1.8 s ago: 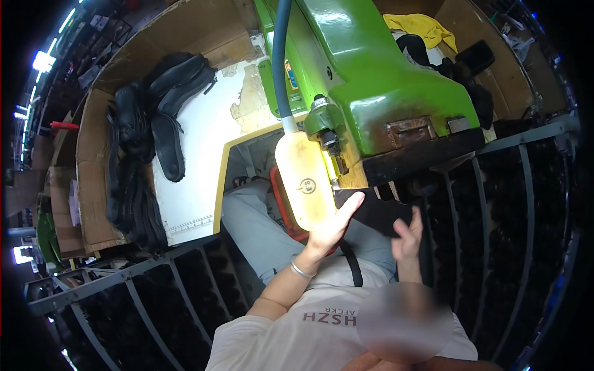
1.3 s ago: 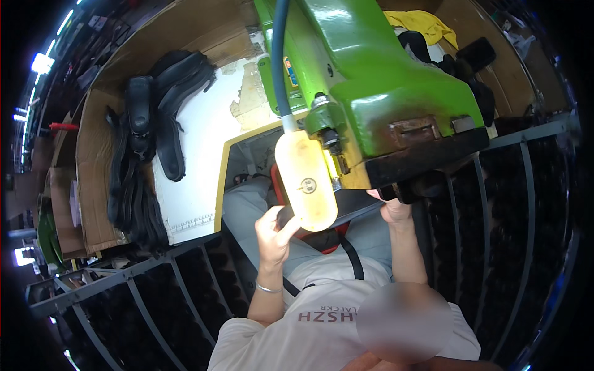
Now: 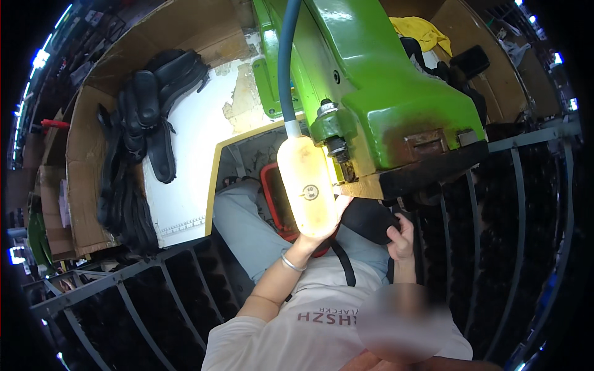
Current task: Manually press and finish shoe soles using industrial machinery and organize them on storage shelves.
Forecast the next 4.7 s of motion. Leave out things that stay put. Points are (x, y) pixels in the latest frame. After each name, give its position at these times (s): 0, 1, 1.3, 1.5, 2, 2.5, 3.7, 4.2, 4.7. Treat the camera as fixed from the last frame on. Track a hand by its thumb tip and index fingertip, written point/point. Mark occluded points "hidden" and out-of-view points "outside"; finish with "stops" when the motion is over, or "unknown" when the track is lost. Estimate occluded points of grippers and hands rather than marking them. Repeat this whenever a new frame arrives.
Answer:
black shoe sole: (369, 220) (333, 222) (383, 206) (477, 93) (410, 52) hidden hidden hidden hidden
black shoe sole: (161, 151) (161, 151) (161, 151) (156, 150) (218, 195) (358, 224) (317, 225) (359, 224) (348, 208)
left hand: (347, 191)/(343, 199) (316, 244)/(309, 234) (253, 197)/(247, 185) (164, 162)/(143, 161) (221, 217)/(188, 205) (357, 210)/(358, 198) (284, 234)/(277, 226) (339, 194)/(336, 191) (299, 208)/(292, 194)
right hand: (389, 228)/(387, 214) (336, 194)/(343, 173) (413, 168)/(425, 151) (482, 130)/(497, 125) (389, 115)/(406, 102) (352, 253)/(352, 230) (346, 192)/(352, 168) (358, 252)/(355, 231) (381, 183)/(385, 170)

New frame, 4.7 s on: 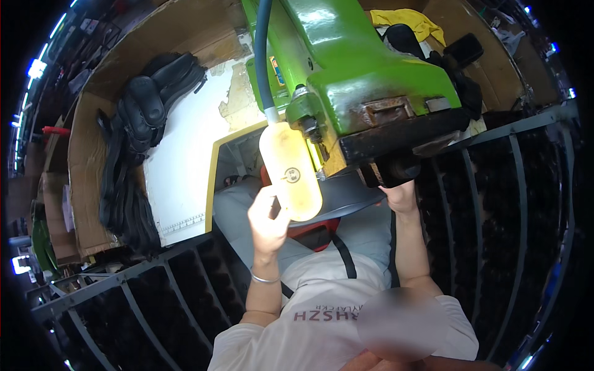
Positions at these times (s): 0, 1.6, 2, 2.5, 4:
black shoe sole: (146, 102) (133, 105) (216, 199) (355, 208) (348, 212)
left hand: (293, 201)/(286, 187) (154, 117)/(148, 127) (223, 194)/(210, 193) (357, 186)/(353, 183) (341, 183)/(338, 179)
right hand: (375, 173)/(379, 160) (381, 126)/(377, 116) (324, 204)/(326, 173) (344, 234)/(343, 215) (350, 237)/(352, 212)

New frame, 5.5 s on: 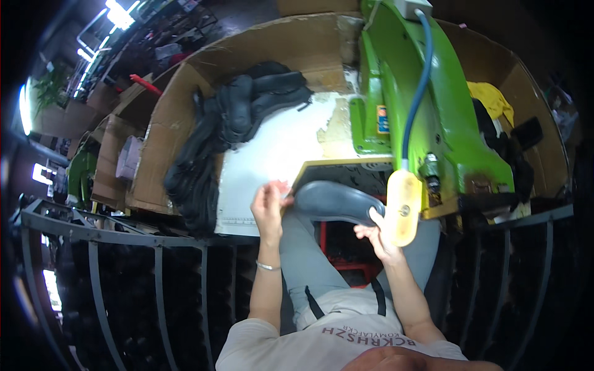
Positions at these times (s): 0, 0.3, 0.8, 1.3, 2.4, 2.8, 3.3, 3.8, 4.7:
black shoe sole: (340, 202) (299, 138) (325, 135) stops
black shoe sole: (239, 104) (226, 105) (297, 191) (408, 259) (402, 242) (389, 255) (409, 254) (392, 257) (425, 242)
left hand: (281, 189)/(279, 183) (245, 123)/(221, 119) (274, 214)/(250, 183) (402, 250)/(392, 254) (355, 238)/(350, 222) (384, 244)/(383, 230) (411, 244)/(409, 235) (380, 247)/(380, 242) (388, 235)/(386, 224)
right hand: (378, 213)/(370, 204) (328, 166)/(325, 164) (364, 217)/(346, 215) (386, 285)/(388, 270) (424, 234)/(429, 222) (397, 227)/(407, 212) (425, 236)/(430, 223) (412, 231)/(419, 216) (458, 226)/(459, 215)

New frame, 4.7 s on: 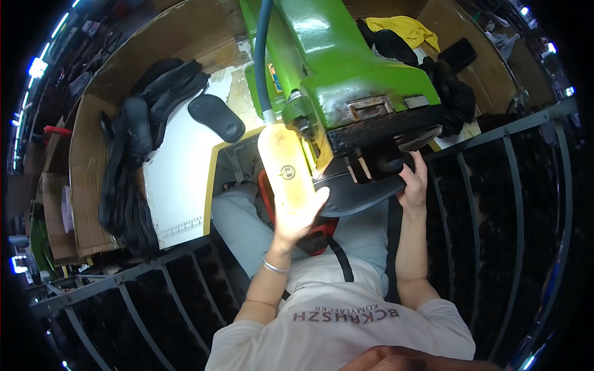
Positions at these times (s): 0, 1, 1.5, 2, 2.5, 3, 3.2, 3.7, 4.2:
black shoe sole: (362, 191) (356, 207) (407, 49) (396, 45) (394, 52) (380, 56) (373, 57) (390, 73) (393, 89)
stack of black shoe soles: (388, 46) (388, 46) (388, 46) (394, 56) (384, 57) (367, 62) (370, 60) (388, 84) (385, 99)
left hand: (320, 195)/(314, 184) (341, 225)/(338, 214) (375, 105)/(363, 93) (382, 45)/(352, 34) (366, 45)/(338, 45) (342, 51)/(342, 54) (367, 58)/(365, 59) (355, 68)/(348, 67) (349, 99)/(343, 89)
right hand: (397, 164)/(396, 152) (370, 174)/(382, 154) (416, 57)/(431, 55) (397, 32)/(402, 39) (397, 56)/(403, 54) (389, 67)/(390, 71) (388, 71)/(389, 73) (394, 81)/(398, 85) (394, 116)/(384, 92)

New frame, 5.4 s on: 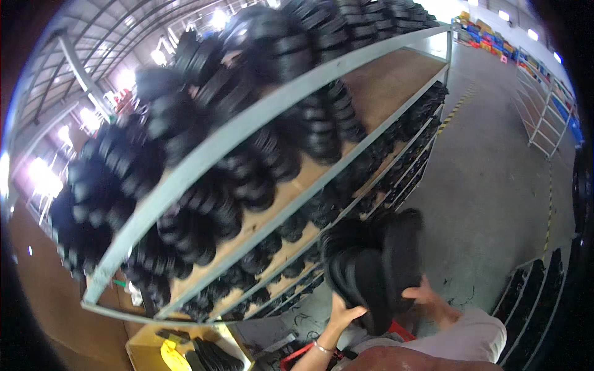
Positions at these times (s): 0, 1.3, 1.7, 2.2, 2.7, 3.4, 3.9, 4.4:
stack of black shoe soles: (373, 264) (397, 86) (377, 95) (375, 91) stops
stack of black shoe soles: (212, 357) (212, 357) (212, 357) (212, 357) (212, 357) (238, 361) (316, 317) (462, 101)
left hand: (364, 310)/(345, 279) (371, 69)/(373, 79) (341, 81)/(349, 82) (356, 165)/(351, 162) outside outside (341, 346)/(310, 341) (470, 119)/(428, 114)
right hand: (400, 294)/(403, 261) (401, 56)/(388, 67) (377, 61)/(367, 78) (398, 65)/(384, 65) (286, 318)/(278, 314) (248, 362)/(251, 352) (351, 324)/(328, 304) (488, 109)/(471, 111)

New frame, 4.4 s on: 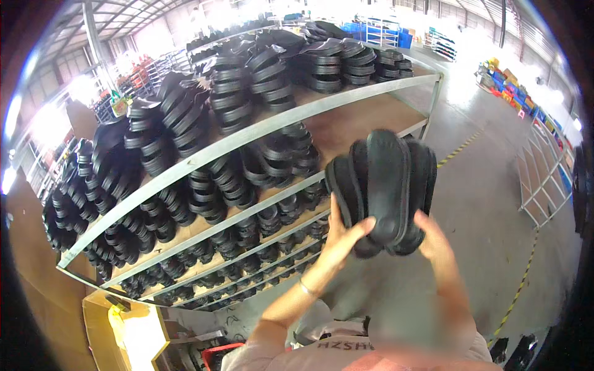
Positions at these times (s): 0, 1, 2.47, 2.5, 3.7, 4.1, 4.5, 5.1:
stack of black shoe soles: (382, 193) (364, 132) hidden hidden hidden hidden hidden hidden
left hand: (372, 224)/(340, 194) (351, 118)/(332, 129) outside outside unknown
right hand: (416, 212)/(400, 202) (378, 103)/(358, 117) (282, 281)/(275, 268) (266, 296)/(258, 284) outside outside outside outside

